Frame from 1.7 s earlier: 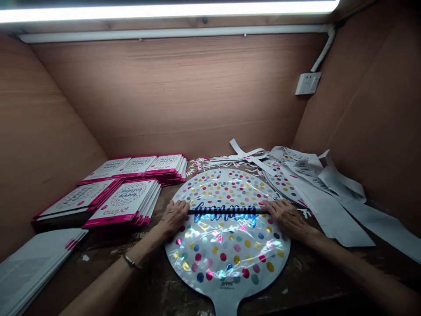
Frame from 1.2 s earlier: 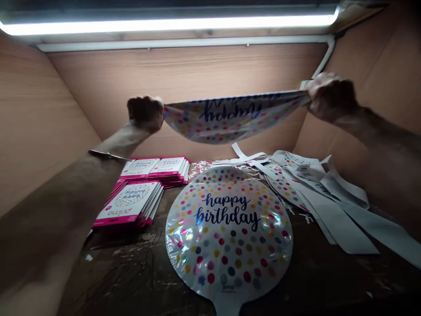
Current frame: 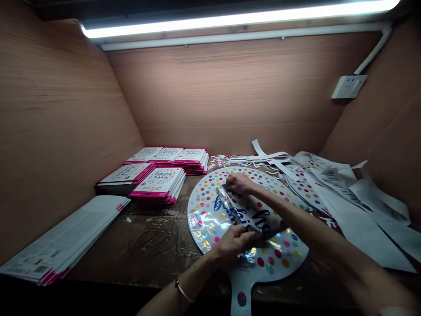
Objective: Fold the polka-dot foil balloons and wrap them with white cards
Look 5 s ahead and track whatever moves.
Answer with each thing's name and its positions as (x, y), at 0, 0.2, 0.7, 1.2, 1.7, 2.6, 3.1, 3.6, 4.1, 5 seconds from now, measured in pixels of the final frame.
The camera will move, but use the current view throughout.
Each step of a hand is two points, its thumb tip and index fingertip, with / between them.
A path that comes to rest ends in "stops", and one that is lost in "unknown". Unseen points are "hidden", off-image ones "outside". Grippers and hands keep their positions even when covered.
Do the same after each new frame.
polka-dot foil birthday balloon: (253, 216) (252, 217) (250, 219) (246, 181) (235, 218) (232, 231) (226, 216) (216, 217) (223, 200) (223, 202)
right hand: (230, 188)/(231, 190) (223, 193)/(223, 192) (225, 193)/(225, 191) (243, 157)/(237, 154) (233, 263)/(230, 265) (230, 200)/(225, 192) (243, 183)/(240, 174) (221, 239)/(209, 239) (229, 201)/(228, 200) (230, 204)/(231, 185)

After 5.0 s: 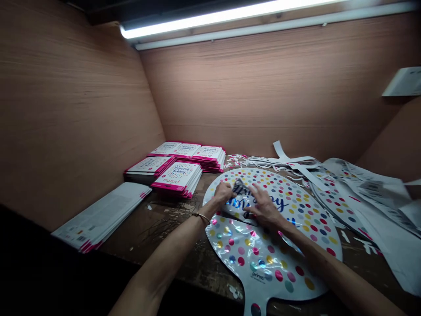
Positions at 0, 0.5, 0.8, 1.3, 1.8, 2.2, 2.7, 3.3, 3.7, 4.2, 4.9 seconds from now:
polka-dot foil birthday balloon: (239, 202) (239, 219) (244, 216) (305, 186) (295, 210) (284, 209) (275, 214) (279, 227) (275, 235) (250, 227) hidden
white and pink card sleeve: (102, 213) (102, 213) (106, 212) (232, 230) (225, 229) (226, 226) (224, 225) (229, 231) (229, 233) (231, 222) (225, 223)
left hand: (238, 190)/(235, 190) (160, 218)/(154, 201) (99, 242)/(105, 229) (216, 265)/(224, 251) (276, 247)/(260, 236) (277, 248)/(259, 236) (280, 251)/(263, 239) (284, 268)/(270, 255) (288, 271)/(272, 255) (232, 223)/(230, 214) (213, 231)/(218, 213)
right hand: (247, 205)/(249, 186) (244, 218)/(243, 217) (246, 215)/(244, 211) (304, 190)/(310, 189) (299, 209)/(301, 205) (287, 207)/(287, 204) (277, 218)/(280, 218) (285, 215)/(284, 205) (271, 240)/(258, 231) (249, 226)/(241, 224) unknown

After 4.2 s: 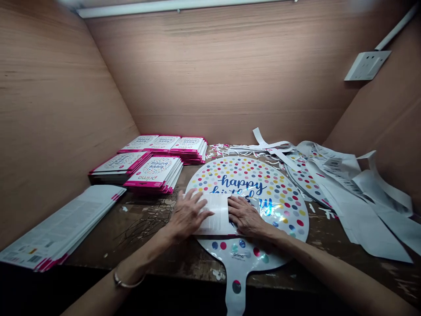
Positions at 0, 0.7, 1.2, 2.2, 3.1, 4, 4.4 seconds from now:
white and pink card sleeve: (210, 214) (204, 216) (204, 218) (198, 219) (201, 232) (195, 232) (170, 256)
left hand: (212, 215)/(210, 206) (194, 225)/(199, 207) (197, 225)/(201, 208) (229, 246)/(222, 219) (211, 293)/(210, 245) (200, 282)/(205, 259) (184, 275)/(198, 267)

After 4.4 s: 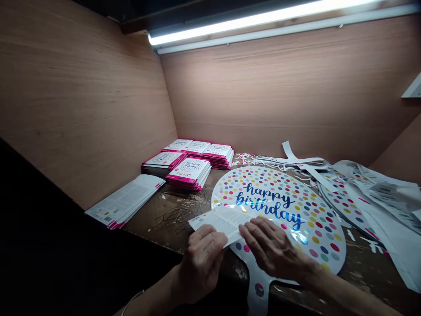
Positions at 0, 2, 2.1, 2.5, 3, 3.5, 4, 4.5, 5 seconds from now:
polka-dot foil birthday balloon: (274, 214) (274, 214) (274, 214) (274, 214) (274, 214) (269, 214) (269, 206) (264, 209) (264, 189)
white and pink card sleeve: (220, 224) hidden hidden (197, 148) stops

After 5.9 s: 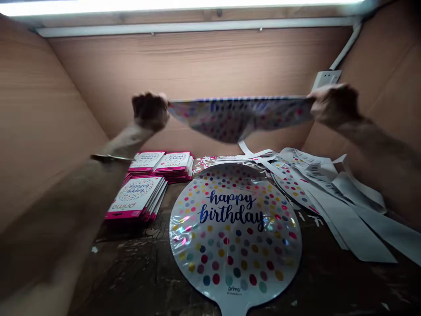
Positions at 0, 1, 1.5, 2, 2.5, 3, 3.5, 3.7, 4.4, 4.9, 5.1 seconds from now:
polka-dot foil birthday balloon: (237, 117) (246, 235) (216, 221) (220, 222) (214, 232) (226, 232) (225, 237) (225, 236) (224, 245) (212, 221) (211, 221)
left hand: (168, 110)/(162, 112) (254, 308)/(251, 264) (219, 269)/(218, 263) (219, 269)/(215, 265) (164, 256)/(169, 258) unknown

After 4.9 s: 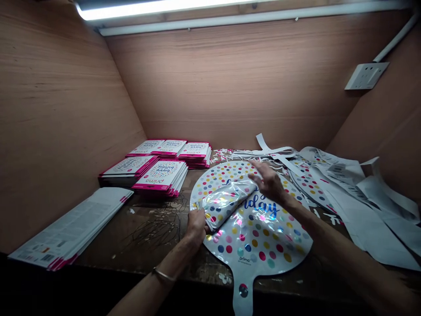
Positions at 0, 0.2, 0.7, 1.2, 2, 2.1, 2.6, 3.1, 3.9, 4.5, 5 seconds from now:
polka-dot foil birthday balloon: (227, 202) (226, 202) (225, 211) (235, 197) (234, 201) (237, 209) (232, 221) (274, 184) (275, 205) (262, 204) (260, 216)
white and pink card sleeve: (72, 226) (72, 226) (72, 226) (72, 226) (72, 226) (72, 226) (72, 231) (185, 213) (213, 227) (212, 226) (211, 229)
right hand: (249, 177)/(245, 164) (231, 221)/(219, 216) (240, 225)/(234, 226) (247, 196)/(244, 192) (237, 196)/(239, 177) (239, 204)/(235, 199) (233, 215)/(231, 212) (274, 186)/(275, 182) (277, 202)/(278, 198) (263, 200)/(265, 202) (262, 215)/(258, 208)

